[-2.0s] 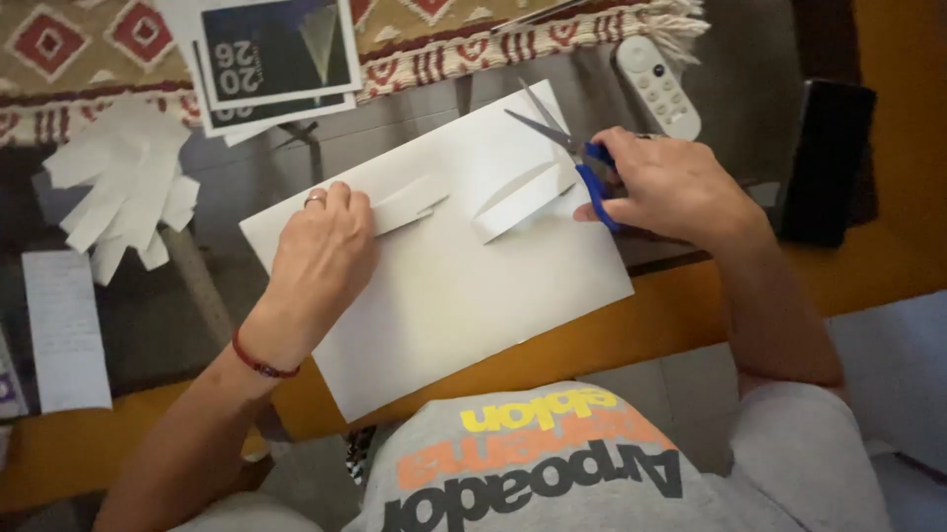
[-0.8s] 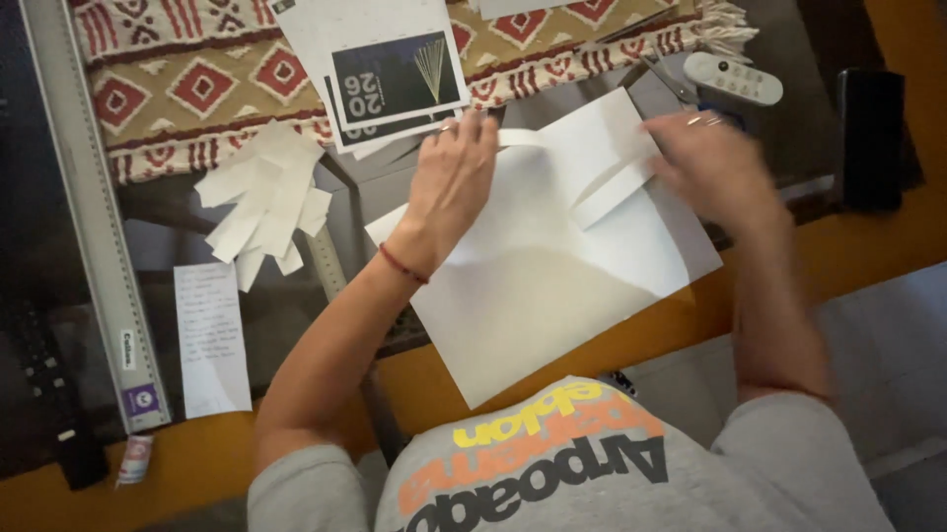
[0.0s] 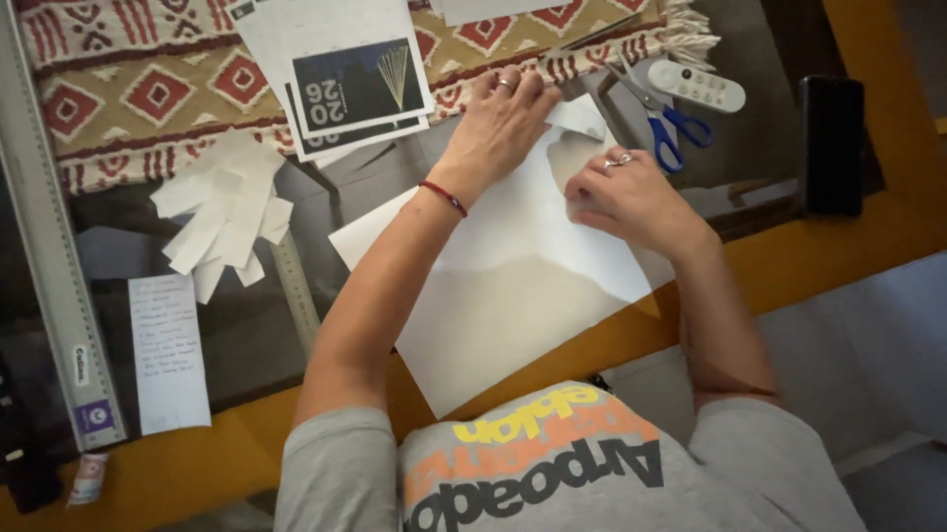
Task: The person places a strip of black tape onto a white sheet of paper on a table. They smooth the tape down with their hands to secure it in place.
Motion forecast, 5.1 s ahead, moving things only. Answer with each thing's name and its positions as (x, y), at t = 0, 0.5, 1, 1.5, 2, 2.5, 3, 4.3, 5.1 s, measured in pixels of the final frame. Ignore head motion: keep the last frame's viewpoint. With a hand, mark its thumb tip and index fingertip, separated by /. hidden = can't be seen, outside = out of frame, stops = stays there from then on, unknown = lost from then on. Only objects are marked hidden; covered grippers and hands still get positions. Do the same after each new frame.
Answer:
white-backed tape strip: (562, 115) (549, 135) stops
black tape strip: (577, 199) (559, 201) (549, 120) (547, 165) (547, 165) (547, 165) hidden (546, 138) (364, 208)
calendar card with white back: (348, 52) (348, 52) (348, 52) (348, 52) (349, 101) (364, 95) (540, 189) (474, 277) (480, 279)
left hand: (547, 121)/(549, 97) (475, 211)/(477, 160) (330, 347)/(326, 311) (268, 340)/(275, 293) (470, 414)/(477, 353) (435, 384)/(432, 363) (288, 233)/(310, 255) (408, 274)/(397, 244) (386, 197)/(397, 177)
right hand: (578, 217)/(577, 201) (575, 213)/(573, 194) (532, 140)/(534, 105) (385, 132)/(370, 47) (389, 117)/(401, 100) (420, 103)/(422, 119) (633, 64)/(622, 57) (559, 146)/(566, 113) (414, 192)/(399, 152)

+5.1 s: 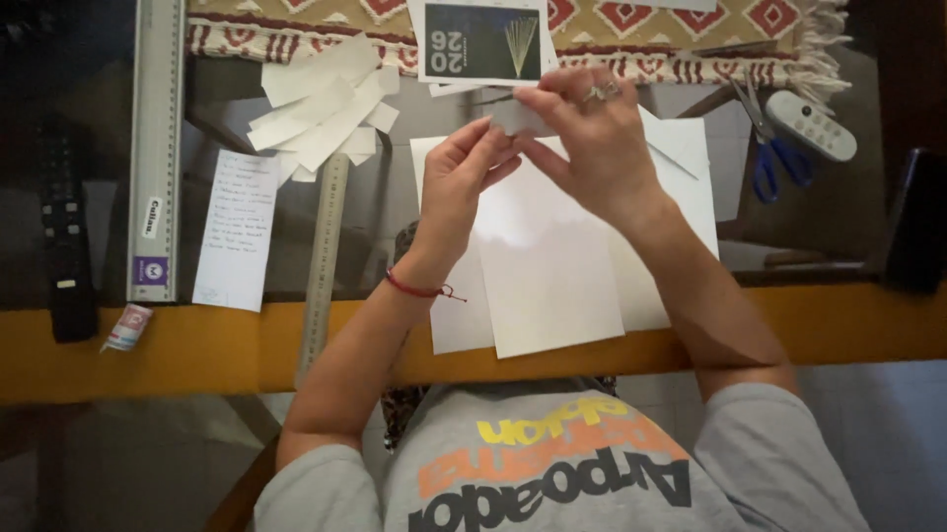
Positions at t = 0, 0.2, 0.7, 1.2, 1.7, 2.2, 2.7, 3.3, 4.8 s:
black tape strip: (515, 117) (489, 112) (494, 97) stops
left hand: (500, 133)/(511, 120) (485, 137)/(496, 116) (507, 162)/(510, 116) (529, 182)/(512, 111) (530, 189)/(512, 117) (529, 186)/(513, 116) (533, 188)/(516, 114) stops
right hand: (520, 141)/(526, 93) (499, 136)/(495, 116) (509, 133)/(506, 115) (509, 133)/(508, 117) (511, 127)/(513, 116) (510, 131)/(509, 113) (515, 132)/(513, 114) (512, 128)/(510, 107) (508, 135)/(514, 123)

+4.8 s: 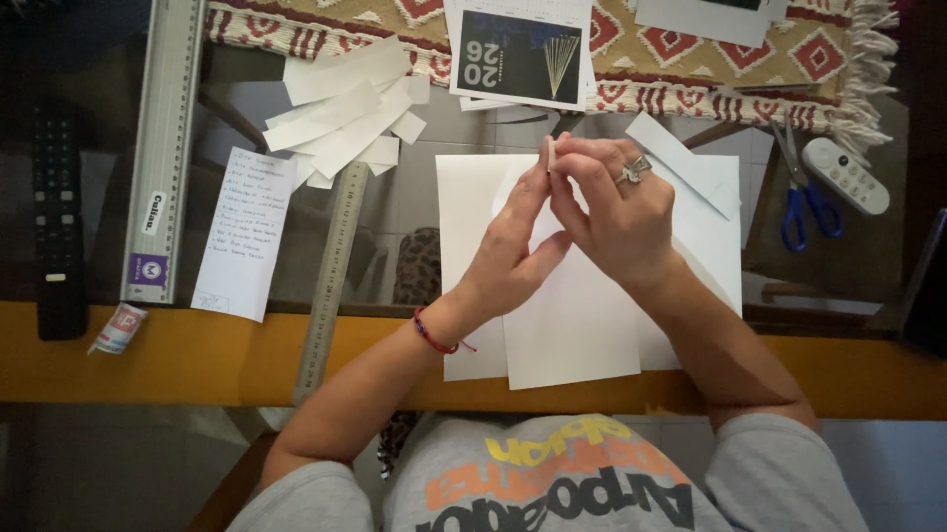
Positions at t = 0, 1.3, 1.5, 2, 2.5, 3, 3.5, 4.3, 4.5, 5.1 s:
black tape strip: (550, 152) (557, 149) (559, 161) (545, 168) (491, 329) (581, 283) (584, 261) (583, 231) (585, 227) (592, 240)
white backing paper strip: hidden hidden hidden (593, 151) (377, 88) stops
left hand: (569, 229)/(549, 143) (545, 203)/(552, 147) (548, 198)/(560, 153) (498, 168)/(518, 165) (548, 266)/(555, 280) (554, 223)/(558, 229) (556, 209)/(564, 224) (550, 196)/(555, 202) (551, 193)/(555, 199) (561, 227)/(577, 224)
right hand: (546, 171)/(554, 160) (561, 172)/(564, 171) (561, 171)/(564, 178) (615, 117)/(611, 111) (425, 30)/(424, 44) (727, 136)/(737, 103) (918, 243)/outside (914, 219)/outside (875, 196)/outside (631, 199)/(598, 206)

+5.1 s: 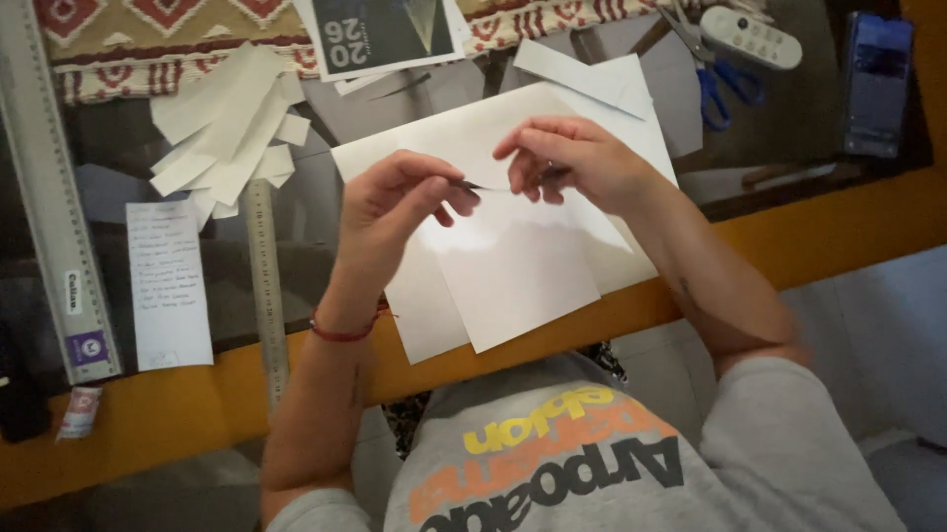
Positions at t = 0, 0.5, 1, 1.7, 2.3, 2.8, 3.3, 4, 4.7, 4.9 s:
black tape strip: (481, 186) (488, 180) (483, 176) (485, 182) (487, 177) (488, 175) (487, 174) (487, 172) (479, 143) (471, 144)
left hand: (445, 183)/(462, 175) (427, 178)/(449, 170) (434, 183)/(443, 167) (441, 192)/(448, 186) (446, 188)/(451, 183) (446, 186)/(451, 183) (445, 184)/(450, 181) (442, 182)/(449, 178) (419, 159)/(416, 139) (414, 158)/(417, 154)
right hand: (527, 134)/(500, 151) (529, 171)/(513, 156) (525, 163)/(513, 155) (527, 156)/(516, 149) (530, 149)/(519, 141) (532, 150)/(527, 144) (532, 148)/(529, 149) (533, 146)/(530, 144) (531, 114)/(525, 103) (520, 106)/(524, 108)

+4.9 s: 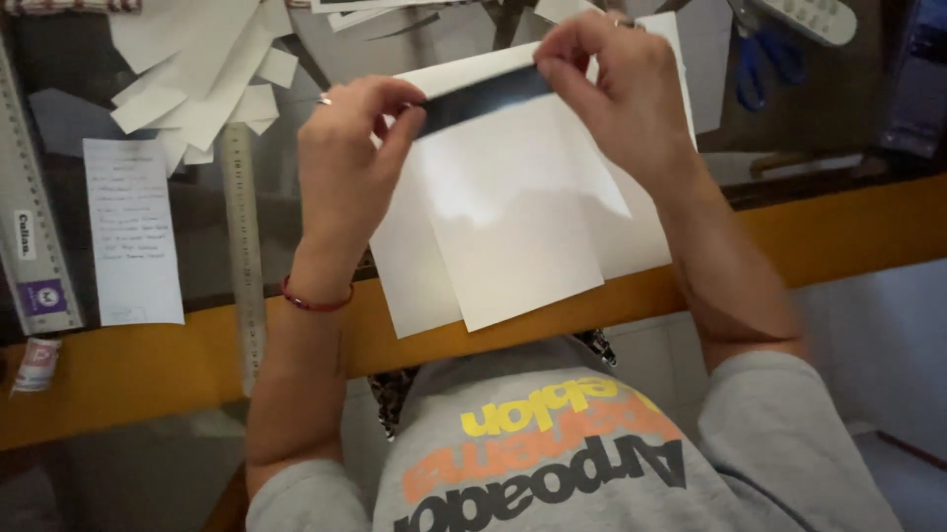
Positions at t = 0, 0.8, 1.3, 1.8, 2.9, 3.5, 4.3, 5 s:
black tape strip: (482, 98) (489, 142) (489, 143) (489, 144) stops
left hand: (415, 109)/(420, 105) (429, 144)/(431, 144) (431, 148)/(431, 145) (433, 150)/(431, 145) (433, 152)/(431, 146) (432, 150)/(431, 145) (432, 151)/(431, 146) (431, 158)/(432, 148)
right hand: (542, 57)/(546, 60) (542, 110)/(538, 115) (540, 112)/(536, 116) stops

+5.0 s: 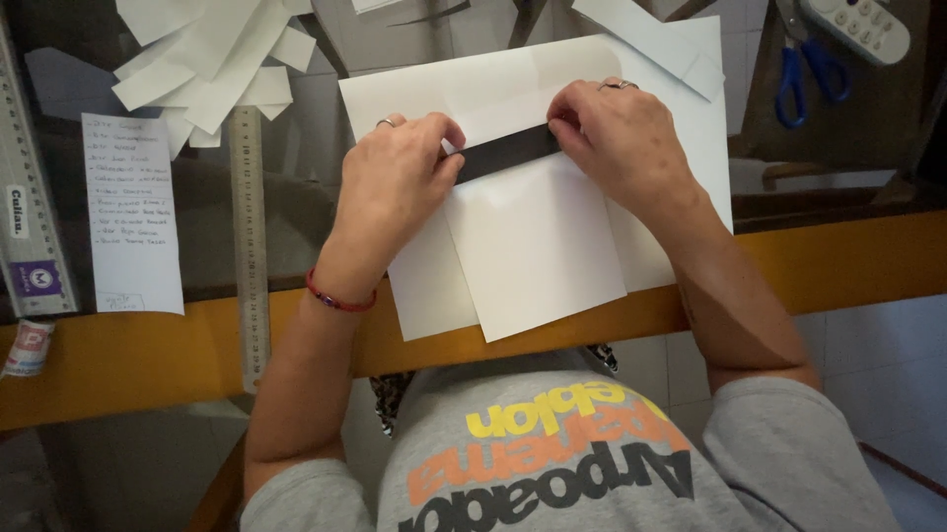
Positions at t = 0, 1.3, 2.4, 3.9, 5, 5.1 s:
left hand: (449, 158)/(451, 147) (464, 169)/(424, 148) (461, 138)/(435, 127) (462, 133)/(443, 123) (467, 149)/(450, 124) (465, 155)/(450, 122)
right hand: (562, 120)/(561, 120) (552, 124)/(591, 106) unknown

